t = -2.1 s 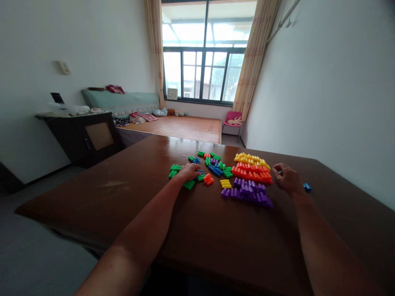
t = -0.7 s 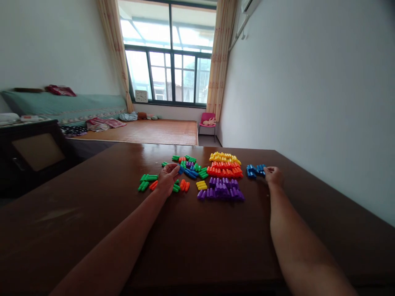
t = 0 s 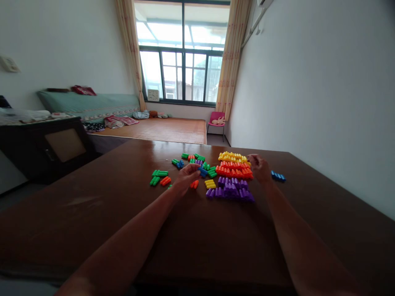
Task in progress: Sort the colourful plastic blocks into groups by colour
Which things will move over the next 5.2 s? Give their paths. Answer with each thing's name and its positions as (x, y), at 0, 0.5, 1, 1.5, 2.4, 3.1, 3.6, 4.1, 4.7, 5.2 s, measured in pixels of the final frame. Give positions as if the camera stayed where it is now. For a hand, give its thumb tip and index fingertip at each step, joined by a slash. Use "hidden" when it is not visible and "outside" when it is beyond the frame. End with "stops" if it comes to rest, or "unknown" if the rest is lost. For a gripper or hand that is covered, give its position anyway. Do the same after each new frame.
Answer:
blue plastic block: (203, 173) (218, 165) (267, 177) (267, 178) hidden hidden hidden hidden hidden hidden
blue plastic block: (180, 166) (180, 166) (180, 166) (180, 166) (184, 170) (208, 170) (239, 155) hidden hidden hidden
left hand: (201, 173)/(199, 168) (205, 175)/(205, 170) (196, 168)/(195, 167) (176, 164)/(176, 160) (186, 175)/(187, 165) (207, 173)/(206, 168) (201, 171)/(202, 167) (194, 169)/(196, 167) (204, 179)/(206, 171) (205, 173)/(202, 164)
right hand: (250, 158)/(247, 158) (221, 168)/(221, 165) (270, 177)/(274, 180) (271, 168)/(272, 171) (263, 166)/(265, 168) (217, 171)/(214, 163) (244, 158)/(243, 156) unknown

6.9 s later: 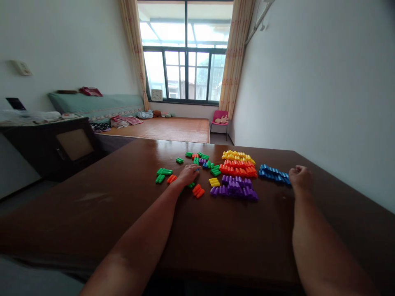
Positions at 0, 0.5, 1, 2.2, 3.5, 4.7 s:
blue plastic block: hidden (199, 162) (217, 163) hidden hidden hidden
blue plastic block: hidden (205, 166) hidden (206, 165) (268, 158) hidden
orange plastic block: (198, 192) (198, 192) (198, 192) (198, 192) (198, 192) (196, 176)
left hand: (197, 171)/(201, 168) (197, 164)/(199, 160) (217, 167)/(213, 164) (201, 164)/(205, 162) (213, 172)/(216, 166) (197, 168)/(199, 164)
right hand: (292, 170)/(295, 167) (263, 158)/(262, 154) (219, 167)/(217, 163) (288, 166)/(287, 164) (267, 162)/(266, 159) (270, 163)/(268, 162)

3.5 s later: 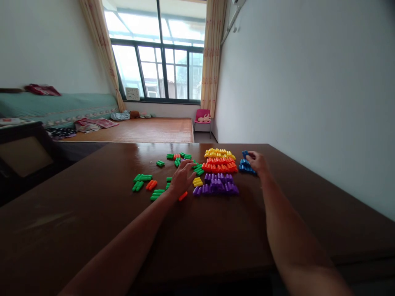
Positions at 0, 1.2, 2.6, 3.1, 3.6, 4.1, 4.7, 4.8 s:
green plastic block: hidden hidden (162, 190) (160, 190) (158, 197) stops
yellow plastic block: (197, 182) (197, 182) (197, 182) (197, 182) (186, 185) (182, 195) stops
orange plastic block: (183, 196) (178, 179) (174, 179) (174, 179) (167, 180) (166, 187) stops
orange plastic block: (177, 156) (177, 156) (177, 156) (177, 156) (177, 156) (168, 162) (155, 171) (155, 171)
left hand: (195, 173)/(197, 166) (179, 170)/(181, 166) (163, 192)/(165, 183) (161, 192)/(164, 182) (150, 178)/(154, 173) (156, 181)/(153, 172) (152, 180)/(155, 177) (151, 179)/(154, 176)
right hand: (245, 157)/(244, 155) (248, 158)/(246, 157) (191, 189)/(191, 185) (190, 172)/(192, 166) (172, 169)/(177, 167) unknown

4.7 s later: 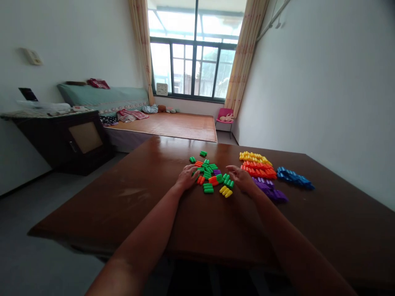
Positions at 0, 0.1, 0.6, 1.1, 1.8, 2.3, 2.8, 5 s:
green plastic block: (229, 183) (227, 181) (225, 177) (219, 184) (295, 191) (297, 194) stops
green plastic block: hidden hidden (219, 180) (219, 180) (219, 180) (219, 180) (219, 180) (322, 201)
left hand: (199, 172)/(200, 169) (198, 171)/(199, 169) (196, 170)/(197, 170) (217, 178)/(216, 174) (208, 171)/(205, 169) (199, 173)/(199, 167) (211, 181)/(212, 179) (206, 174)/(209, 172)
right hand: (228, 173)/(225, 169) (230, 181)/(227, 175) (232, 185)/(228, 175) (223, 189)/(216, 180) (302, 194)/(295, 188) (311, 199)/(306, 192) (312, 200)/(307, 195) (318, 202)/(319, 198)

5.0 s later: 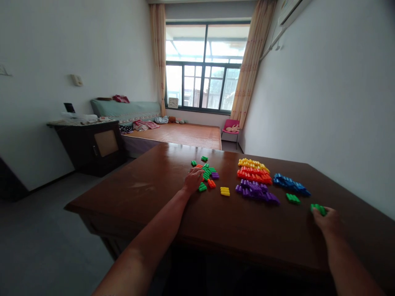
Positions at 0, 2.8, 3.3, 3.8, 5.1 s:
green plastic block: (318, 209) hidden (300, 201) stops
green plastic block: hidden (199, 175) (211, 178) (231, 176) (317, 209)
left hand: (203, 174)/(206, 173) (203, 178)/(203, 172) (210, 186)/(215, 173) (203, 175)/(205, 170) (195, 178)/(201, 174)

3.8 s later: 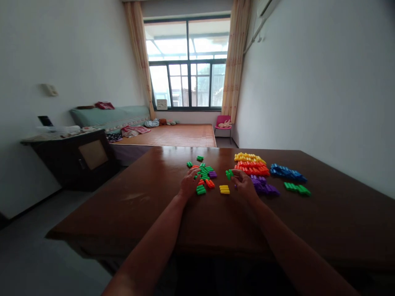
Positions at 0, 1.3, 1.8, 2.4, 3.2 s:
green plastic block: (229, 174) (317, 195) stops
green plastic block: (201, 190) (201, 190) (204, 189) (208, 182) (274, 169)
left hand: (200, 176)/(202, 171) (193, 181)/(198, 175) (207, 196)/(209, 188) (207, 181)/(207, 178) (210, 181)/(208, 180)

